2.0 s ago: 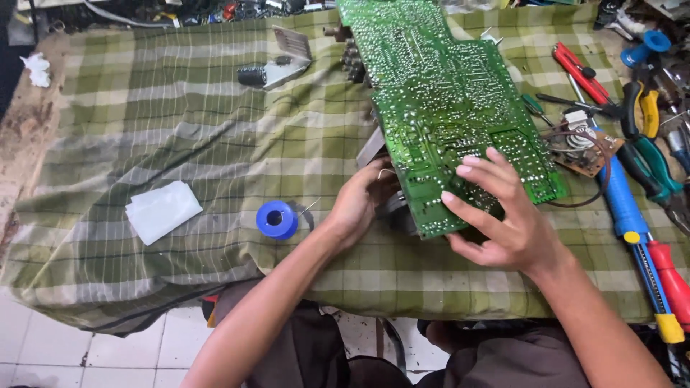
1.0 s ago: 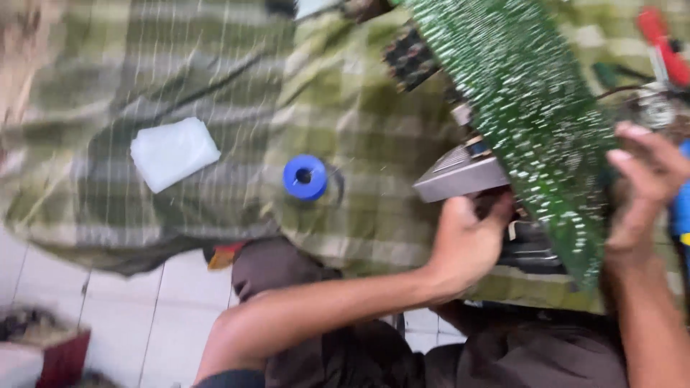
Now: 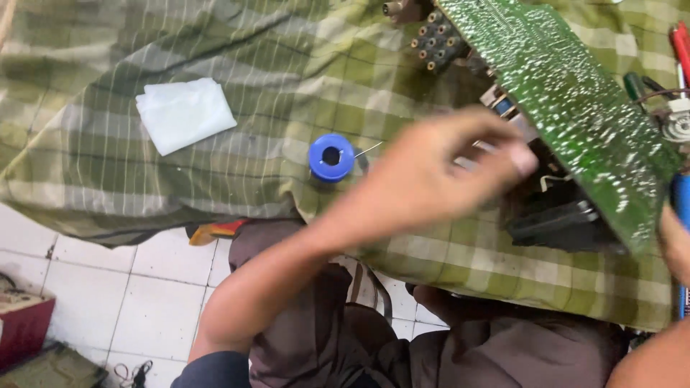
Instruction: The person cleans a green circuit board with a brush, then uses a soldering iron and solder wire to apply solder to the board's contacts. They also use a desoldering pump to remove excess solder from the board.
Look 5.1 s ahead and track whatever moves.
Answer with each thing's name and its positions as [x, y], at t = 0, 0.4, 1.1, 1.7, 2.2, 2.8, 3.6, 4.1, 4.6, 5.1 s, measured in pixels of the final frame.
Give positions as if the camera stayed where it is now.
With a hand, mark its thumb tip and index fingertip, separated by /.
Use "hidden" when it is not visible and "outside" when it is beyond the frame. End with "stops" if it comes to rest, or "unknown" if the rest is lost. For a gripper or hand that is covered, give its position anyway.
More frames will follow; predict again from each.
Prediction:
large green circuit board: [571, 113] [639, 125] outside outside stops
blue solder wire spool: [331, 157] [331, 157] [331, 157] [331, 157] [331, 157] [487, 228] [562, 134] [582, 90] [570, 94] [579, 76]
left hand: [528, 158]/[527, 146] outside [557, 43]/outside [416, 40]/[387, 41] [369, 199]/[354, 144] [592, 310]/[605, 235] outside outside [620, 132]/[665, 93] [639, 112]/[683, 52]
right hand: [650, 200]/[637, 190] outside/[665, 226] outside outside outside outside outside unknown

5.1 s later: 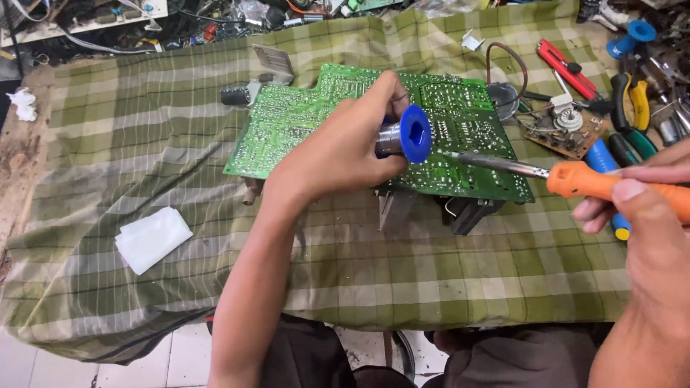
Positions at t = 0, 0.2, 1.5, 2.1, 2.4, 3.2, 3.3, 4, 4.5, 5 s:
right hand: [629, 176]/[617, 173] [619, 173]/[615, 171] [630, 176]/[614, 176] [635, 198]/[623, 184] [628, 193]/[619, 177] [628, 199]/[612, 192] [629, 204]/[621, 185] [631, 209]/[625, 187] [631, 193]/[613, 186] [634, 186]/[616, 184]

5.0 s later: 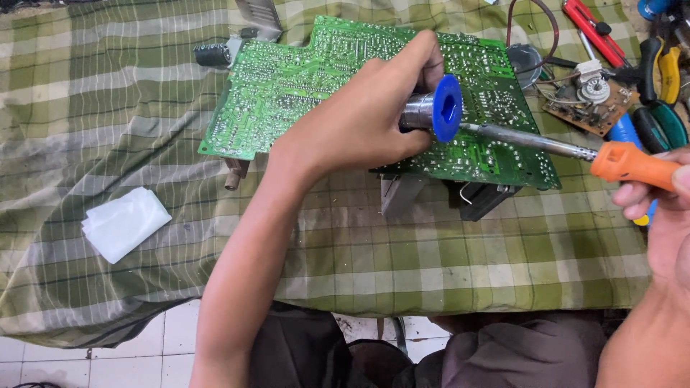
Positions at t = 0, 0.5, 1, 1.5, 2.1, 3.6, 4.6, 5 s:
blue solder wire spool: [437, 109] [438, 108] [439, 109] [440, 108] [436, 109] [456, 113] [462, 115] [471, 122]
left hand: [427, 135]/[432, 94] [425, 136]/[434, 93] [423, 133]/[431, 91] [423, 134]/[433, 91] [419, 136]/[429, 92] [439, 138]/[453, 98] [441, 139]/[458, 98] [441, 142]/[464, 103]
right hand: [676, 170]/[652, 166] [670, 179]/[640, 183] [670, 180]/[638, 183] [663, 184]/[631, 186] [655, 192]/[618, 171] [679, 179]/[651, 178] [682, 185]/[666, 174] [683, 184]/[666, 172]

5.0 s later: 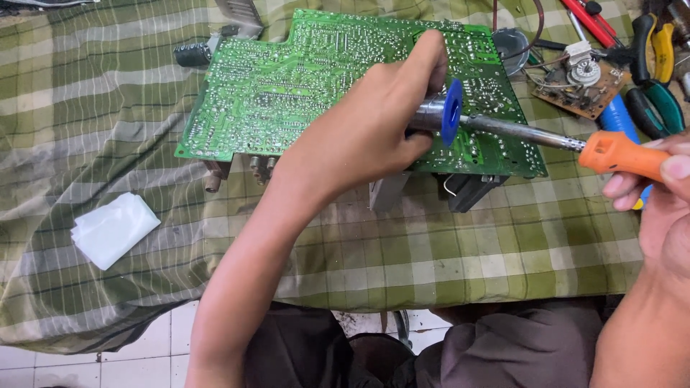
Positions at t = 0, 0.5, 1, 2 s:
blue solder wire spool: [442, 113] [448, 118] [456, 123] [457, 123]
orange-handled soldering iron: [604, 153] [612, 142] [610, 132] [610, 134]
left hand: [415, 135]/[432, 94] [416, 133]/[439, 99] [414, 133]/[445, 100] [410, 132]/[448, 96]
right hand: [670, 166]/[653, 155] [672, 144]/[648, 149] [674, 128]/[660, 136] [673, 130]/[663, 140]

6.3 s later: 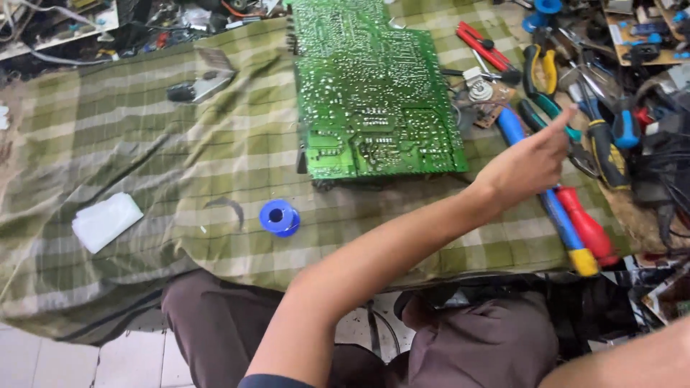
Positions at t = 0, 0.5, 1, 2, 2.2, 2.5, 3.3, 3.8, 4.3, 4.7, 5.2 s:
orange-handled soldering iron: hidden hidden [607, 212] [536, 158] [521, 145] [422, 165] [413, 168] stops
blue desoldering pump with yellow cap: [544, 194] [576, 81] [376, 298] [280, 184] [148, 38] outside [149, 16] [160, 10] [200, 15] [218, 16] [246, 22]
left hand: [543, 164]/[547, 163] [626, 141]/[623, 179] [371, 278]/[355, 284] [274, 234]/[277, 213] [157, 65]/[225, 67] [114, 9]/[191, 12] [117, 21]/[196, 28] [129, 13]/[208, 28] outside/[216, 9] outside/[232, 8] outside/[253, 9]

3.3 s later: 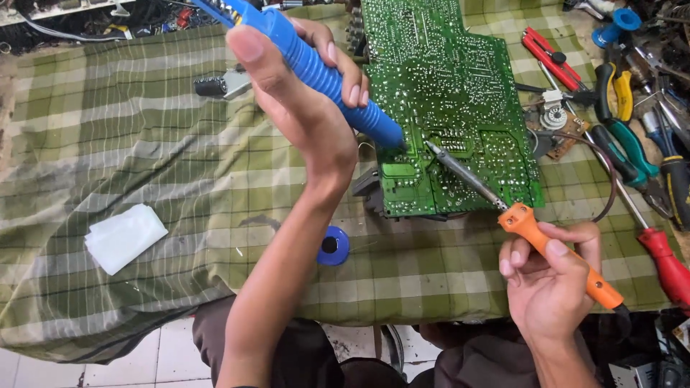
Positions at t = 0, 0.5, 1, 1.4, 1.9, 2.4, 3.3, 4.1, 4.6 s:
orange-handled soldering iron: [521, 221] [519, 219] [526, 219] [528, 221] [529, 222] [554, 228] [602, 281] [626, 167] [523, 210]
blue desoldering pump with yellow cap: [282, 41] [301, 34] [357, 46] [383, 49] [406, 54] [438, 51] [416, 350] [387, 54] [255, 52]
left hand: [242, 50]/[321, 52] [263, 40]/[336, 53] [306, 21]/[353, 27] [336, 14]/[374, 26] [366, 11]/[392, 27] outside/[409, 4] [399, 324]/[386, 348] [455, 115]/[400, 71] [226, 78]/[302, 60]
right hand: [552, 245]/[549, 240] [548, 242]/[547, 240] [553, 242]/[553, 240] [555, 245]/[560, 245] [556, 247]/[561, 246] [586, 250]/[586, 245] [658, 369]/[619, 329] [684, 205]/[648, 181] [563, 242]/[550, 230]

